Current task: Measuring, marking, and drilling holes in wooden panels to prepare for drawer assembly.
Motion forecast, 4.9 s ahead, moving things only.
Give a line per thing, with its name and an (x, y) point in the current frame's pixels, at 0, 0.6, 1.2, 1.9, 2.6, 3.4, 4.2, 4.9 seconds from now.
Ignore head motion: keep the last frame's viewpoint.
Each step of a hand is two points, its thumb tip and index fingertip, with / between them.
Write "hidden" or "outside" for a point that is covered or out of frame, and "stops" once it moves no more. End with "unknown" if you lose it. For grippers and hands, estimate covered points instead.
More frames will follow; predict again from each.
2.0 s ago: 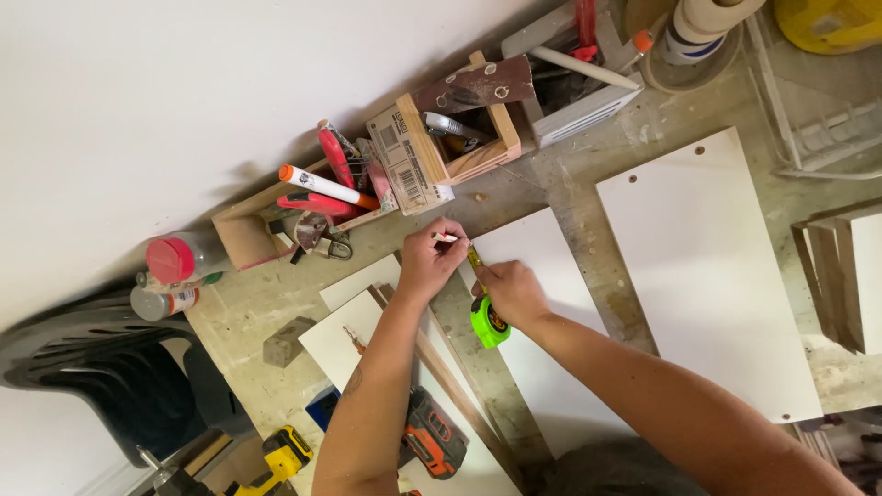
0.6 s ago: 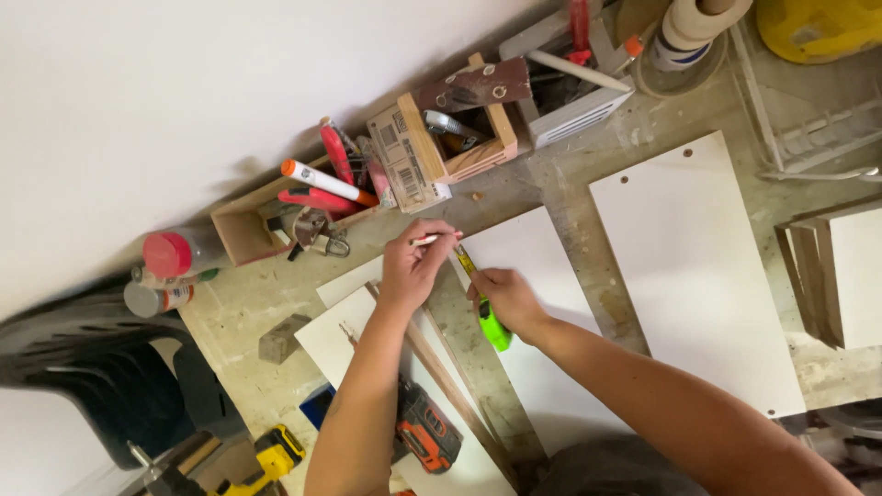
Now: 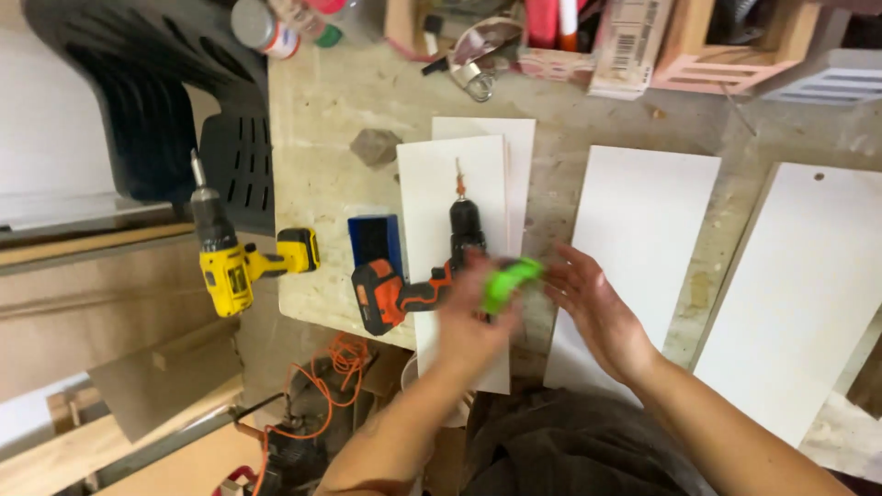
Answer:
green tape measure: (509, 282) (372, 183) (364, 188) (364, 188) hidden hidden hidden hidden
orange and black cordless drill: (430, 282) (430, 282) (458, 281) outside outside outside outside outside
white wooden panel: (634, 269) (634, 269) (634, 269) (605, 293) (602, 289) (626, 264) stops
left hand: (507, 289)/(487, 255) (367, 182)/(359, 166) (441, 312)/(436, 258) (451, 484)/(460, 484) outside outside outside outside
right hand: (599, 270)/(557, 249) (608, 392)/(614, 355) (632, 348)/(547, 348) (646, 404)/(540, 398) (552, 413)/(512, 367) (555, 400)/(514, 351) (552, 397)/(514, 348) (554, 386)/(520, 336)

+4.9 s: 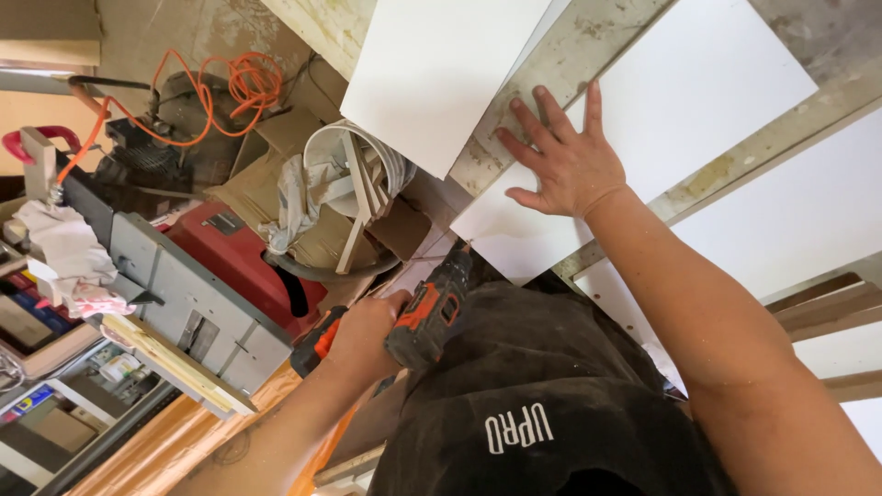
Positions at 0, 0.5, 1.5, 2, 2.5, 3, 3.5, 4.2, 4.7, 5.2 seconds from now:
orange and black cordless drill: (418, 314) (419, 317) (428, 314) (429, 312) (437, 319) (467, 367) (470, 368) (472, 359) stops
left hand: (407, 331)/(406, 323) (411, 331)/(411, 319) (419, 321)/(415, 322) (432, 322)/(420, 321) (435, 347)/(419, 338) (461, 370)/(458, 370) (463, 375)/(467, 369) (460, 368)/(470, 361) (471, 368)/(472, 345) (475, 361)/(474, 350)

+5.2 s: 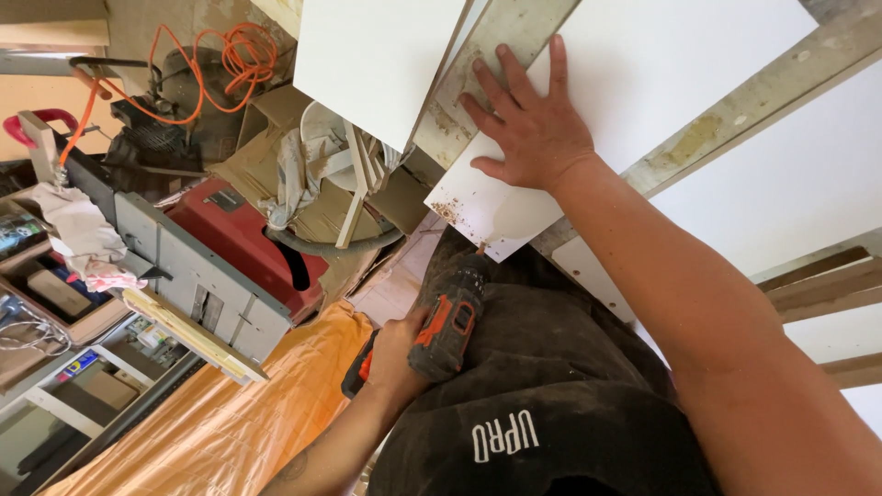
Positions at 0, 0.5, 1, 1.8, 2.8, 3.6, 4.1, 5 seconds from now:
orange and black cordless drill: (440, 328) (443, 316) (441, 321) (362, 357) (349, 351) (359, 366) (404, 361) (430, 353)
white wooden panel: (624, 83) (624, 83) (624, 83) (601, 113) outside (649, 65) (626, 97) (626, 101)
left hand: (439, 337)/(440, 325) (444, 333)/(443, 327) (446, 342)/(438, 323) (381, 381)/(358, 342) (362, 378)/(355, 344) (367, 393)/(366, 355) (406, 383)/(399, 361) (425, 371)/(426, 349)
right hand: (471, 168)/(461, 97) (472, 168)/(461, 99) (472, 170)/(460, 101) (488, 242)/(465, 192) (856, 98)/outside (773, 62)/(801, 63) (681, 121)/(738, 110) (461, 217)/(464, 133)

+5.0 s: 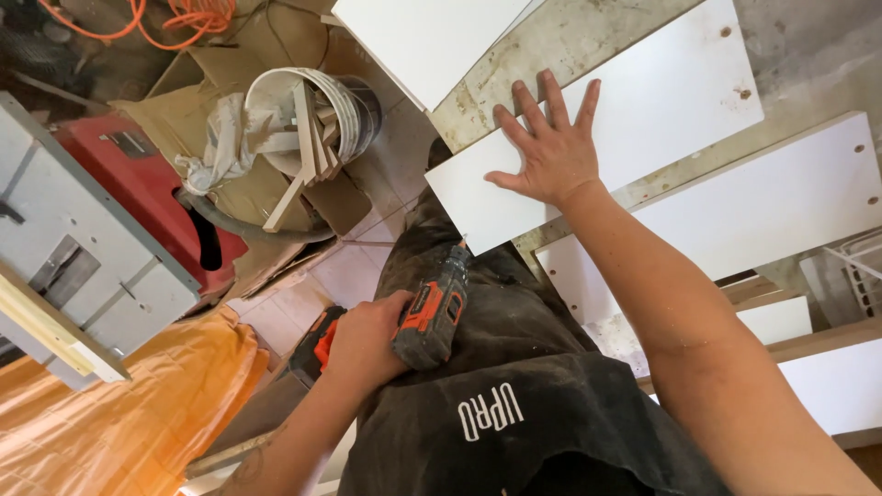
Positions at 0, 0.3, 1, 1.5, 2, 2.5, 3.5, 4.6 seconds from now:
orange and black cordless drill: (420, 317) (420, 316) (421, 312) (427, 307) (425, 302) (429, 293) (430, 290) (539, 189)
left hand: (416, 334)/(414, 315) (414, 330)/(413, 318) (417, 323)/(415, 313) (422, 316)/(418, 309) (421, 307)/(422, 297) (425, 305)/(428, 298) (435, 305)/(427, 301) (519, 215)/(529, 165)
right hand: (484, 181)/(496, 108) (483, 181)/(498, 109) (485, 180)/(496, 105) (485, 176)/(500, 106) (485, 175)/(499, 108) (488, 174)/(502, 108) (488, 193)/(490, 117) (812, 166)/(812, 123)

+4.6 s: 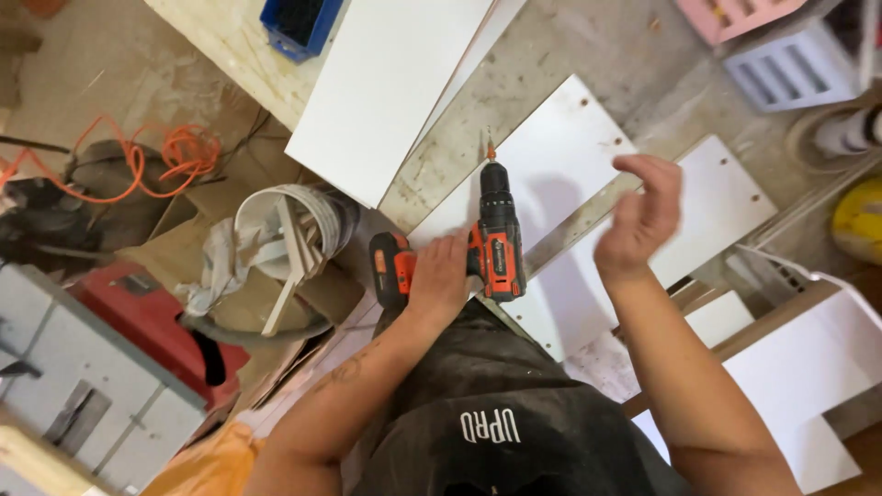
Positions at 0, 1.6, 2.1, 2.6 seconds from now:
left hand: (468, 273)/(464, 231) (362, 322)/(309, 233) outside/(279, 383) (409, 361)/(260, 214)
right hand: (633, 196)/(627, 165) (638, 343)/(733, 285) unknown

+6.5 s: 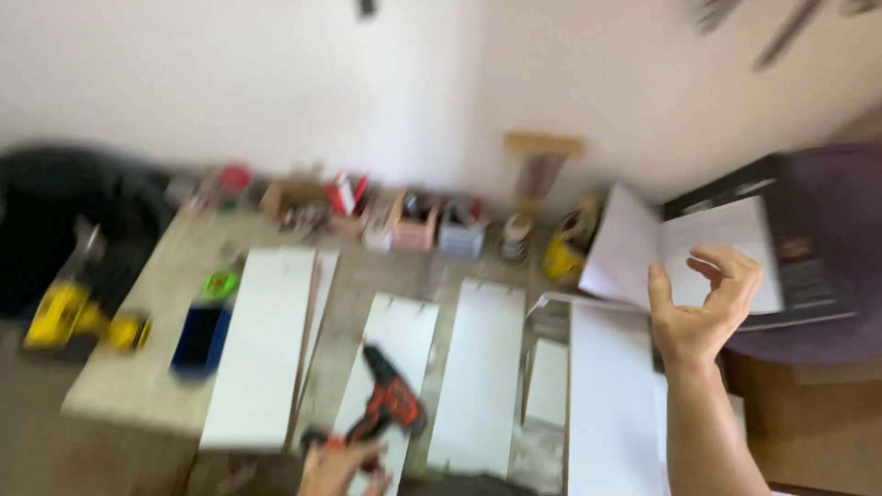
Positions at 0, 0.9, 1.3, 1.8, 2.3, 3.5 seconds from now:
orange and black cordless drill: (382, 404) (387, 404) outside outside outside outside
left hand: (382, 477)/(382, 446) (379, 430)/(373, 399) outside/(270, 484) outside outside outside
right hand: (661, 268)/(697, 251) (386, 405)/(417, 397) (344, 410)/(346, 397) (335, 441)/(327, 419) stops

